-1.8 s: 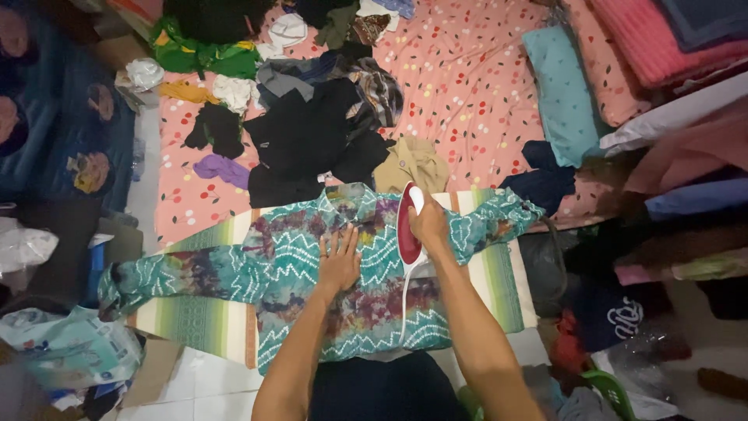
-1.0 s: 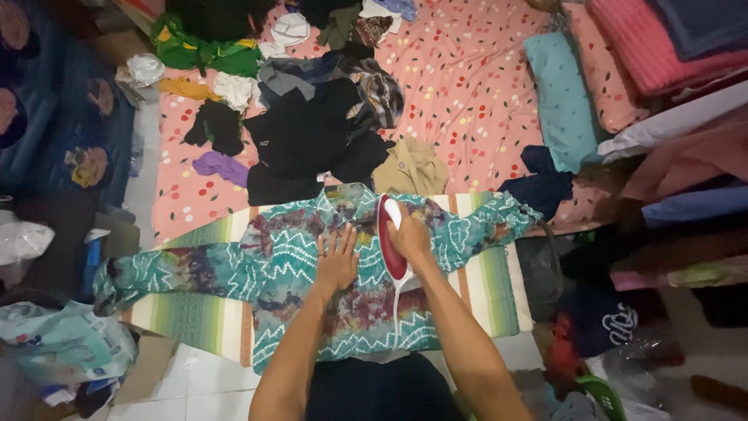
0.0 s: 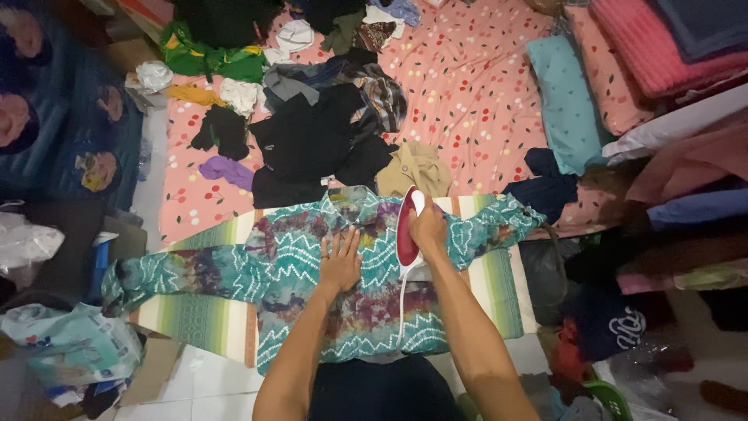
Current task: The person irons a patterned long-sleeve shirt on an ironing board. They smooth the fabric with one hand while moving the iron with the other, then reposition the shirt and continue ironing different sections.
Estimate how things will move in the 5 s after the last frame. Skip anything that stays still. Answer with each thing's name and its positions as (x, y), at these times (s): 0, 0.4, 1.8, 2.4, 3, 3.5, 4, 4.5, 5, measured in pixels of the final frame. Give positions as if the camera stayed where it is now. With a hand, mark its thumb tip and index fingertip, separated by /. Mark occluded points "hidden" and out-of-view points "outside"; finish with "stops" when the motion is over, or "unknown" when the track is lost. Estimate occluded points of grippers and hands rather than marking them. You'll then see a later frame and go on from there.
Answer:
red and white iron: (410, 229) (411, 240) (400, 253) (402, 254) (415, 254) (419, 239) (413, 275) (425, 332) (440, 332)
left hand: (360, 257)/(357, 231) (360, 258)/(357, 232) (364, 273)/(363, 250) (361, 277)/(363, 253) (363, 280)/(363, 256) (364, 286)/(365, 261) (375, 321)/(379, 295) (377, 336)/(380, 310) (381, 339)/(382, 311)
right hand: (411, 211)/(425, 199) (412, 222)/(426, 209) (395, 236)/(406, 218) (400, 237)/(409, 220) (414, 237)/(426, 222) (410, 222)/(421, 205) (410, 260)/(422, 241) (422, 318)/(436, 295) (440, 313)/(452, 293)

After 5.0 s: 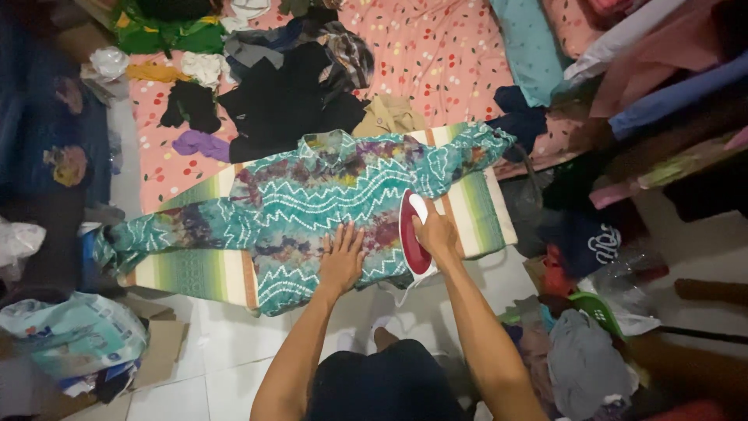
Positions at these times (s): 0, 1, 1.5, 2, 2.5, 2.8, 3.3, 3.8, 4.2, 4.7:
red and white iron: (416, 234) (438, 258) (429, 285) (379, 298) (351, 286) (337, 266) (328, 252) (322, 243) (319, 236) (316, 234)
teal patterned long-sleeve shirt: (334, 219) (334, 219) (334, 219) (334, 219) (334, 219) (334, 219) (334, 219) (334, 219) (334, 219) (348, 203)
left hand: (365, 252)/(363, 230) (376, 272)/(359, 242) (365, 280)/(348, 254) (326, 290)/(309, 267) (268, 269)/(256, 263) (276, 246)/(270, 254) (285, 222)/(286, 225) (276, 215)/(280, 216) (273, 204)/(283, 212) (283, 202)/(279, 210)
right hand: (413, 216)/(423, 200) (437, 243)/(448, 226) (424, 271)/(432, 249) (369, 287)/(373, 261) (341, 275)/(344, 249) (323, 257)/(328, 232) (315, 238)/(322, 218) (308, 229)/(319, 208) (306, 224)/(316, 203) (303, 223)/(312, 200)

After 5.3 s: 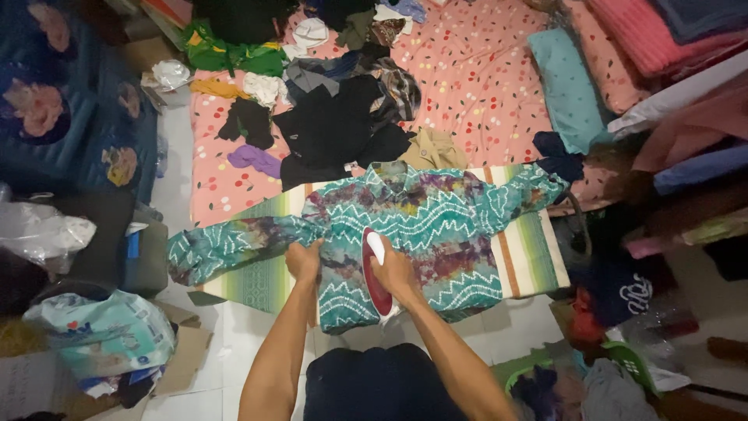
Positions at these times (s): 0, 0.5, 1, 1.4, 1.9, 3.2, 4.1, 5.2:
red and white iron: (378, 272) (379, 268) (384, 271) (377, 303) (386, 296) (360, 319) (343, 325) (346, 337)
teal patterned long-sleeve shirt: (403, 243) (402, 241) (406, 248) (400, 252) (405, 257) stops
left hand: (322, 242)/(307, 251) (320, 260)/(313, 268) (330, 289)/(322, 295) (327, 304)/(320, 309) (326, 313)/(319, 317) (313, 317)/(317, 322) (327, 334)/(323, 331) (325, 340)/(327, 336)
right hand: (371, 258)/(379, 239) (374, 253)/(385, 236) (384, 255)/(398, 239) (373, 290)/(389, 272) (386, 281)/(399, 264) (349, 307)/(355, 282) (333, 316)/(335, 289) (337, 328)/(338, 300)

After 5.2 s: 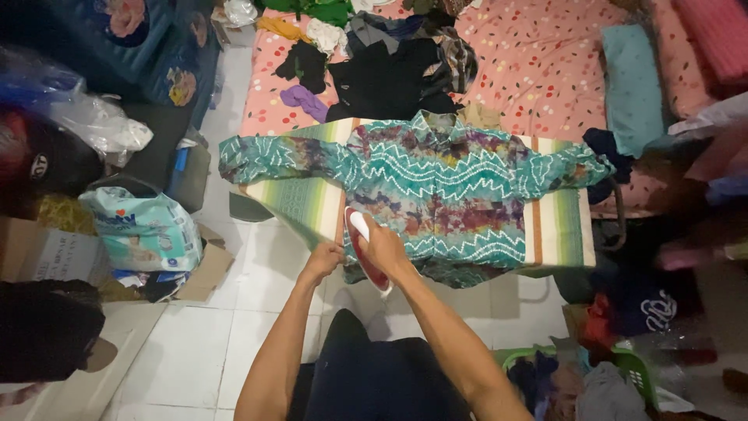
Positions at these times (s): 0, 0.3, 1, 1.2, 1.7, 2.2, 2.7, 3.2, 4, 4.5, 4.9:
red and white iron: (366, 249) (386, 241) (392, 211) (400, 189) (400, 168) (397, 158) (399, 156) (386, 140) (398, 132) (387, 147) (386, 134)
teal patterned long-sleeve shirt: (435, 195) (436, 195) (437, 183) (440, 176) (441, 170) (437, 173) (435, 176) (437, 171) (437, 173) stops
left hand: (343, 258)/(345, 256) (342, 258)/(344, 255) (348, 190)/(346, 193) (351, 159)/(351, 161) (357, 129)/(354, 125) (370, 125)/(363, 125) (360, 121)/(360, 120) (352, 127)/(350, 131) stops
right hand: (360, 238)/(365, 216) (380, 229)/(388, 208) (387, 195)/(397, 179) (397, 172)/(408, 158) (396, 151)/(404, 136) (392, 143)/(399, 129) (393, 140)/(400, 125) (380, 126)/(388, 113) (398, 115)/(409, 108) (382, 132)/(391, 118) (381, 116)/(389, 106)

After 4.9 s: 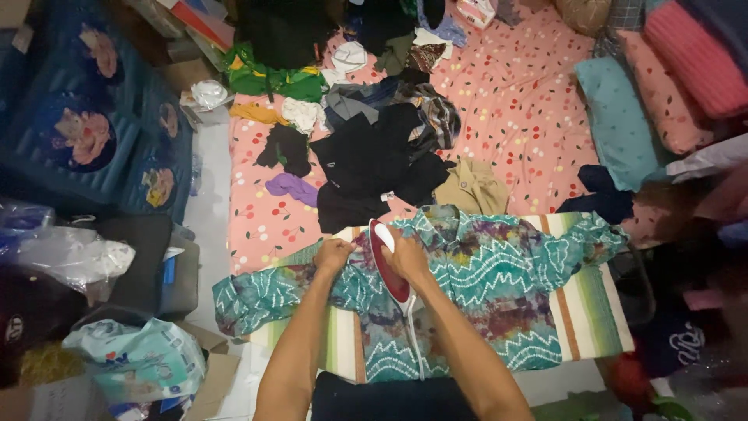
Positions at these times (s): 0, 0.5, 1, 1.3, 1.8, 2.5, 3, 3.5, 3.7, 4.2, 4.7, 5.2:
red and white iron: (390, 263) (393, 270) (392, 256) (406, 266) (414, 269) (414, 264) (426, 290) (425, 286) (431, 299) stops
left hand: (353, 247)/(351, 249) (353, 247)/(351, 248) (353, 248)/(351, 249) (349, 249)/(349, 249) (352, 248)/(349, 249) (352, 247)/(350, 248) (350, 252)/(348, 251) (388, 277)/(387, 253) stops
right hand: (382, 247)/(388, 229) (386, 256)/(390, 237) (385, 241)/(392, 221) (400, 252)/(408, 234) (410, 254)/(421, 237) (411, 249)/(421, 231) (424, 273)/(435, 256) (424, 271)/(435, 253) (430, 284)/(442, 266) (432, 291)/(445, 275) stops

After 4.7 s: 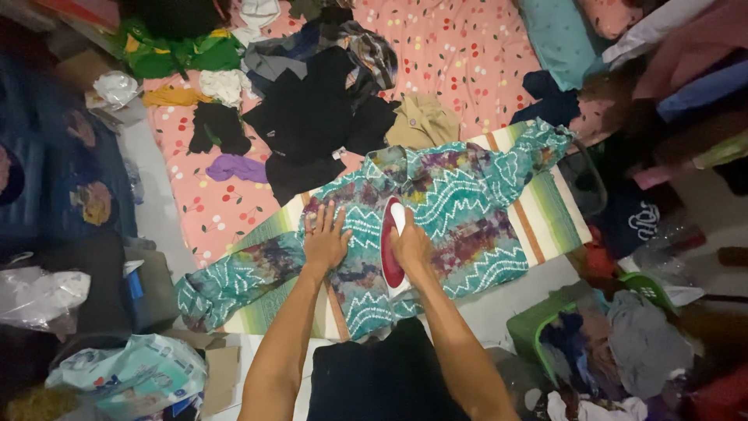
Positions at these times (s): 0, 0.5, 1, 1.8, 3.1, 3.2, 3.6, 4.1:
red and white iron: (395, 243) (394, 241) (394, 243) (392, 251) (410, 293) (412, 291) (407, 261) (403, 252)
left hand: (352, 231)/(343, 208) (351, 231)/(342, 208) (349, 230)/(341, 207) (349, 237)/(343, 213) (369, 306)/(355, 286) (368, 307)/(353, 286) (363, 304)/(349, 282) (361, 302)/(348, 280)
right hand: (393, 230)/(406, 213) (391, 227)/(402, 209) (394, 229)/(408, 212) (382, 242)/(384, 216) (406, 279)/(415, 256) (408, 276)/(417, 255) (403, 244)/(415, 225) (401, 230)/(413, 213)

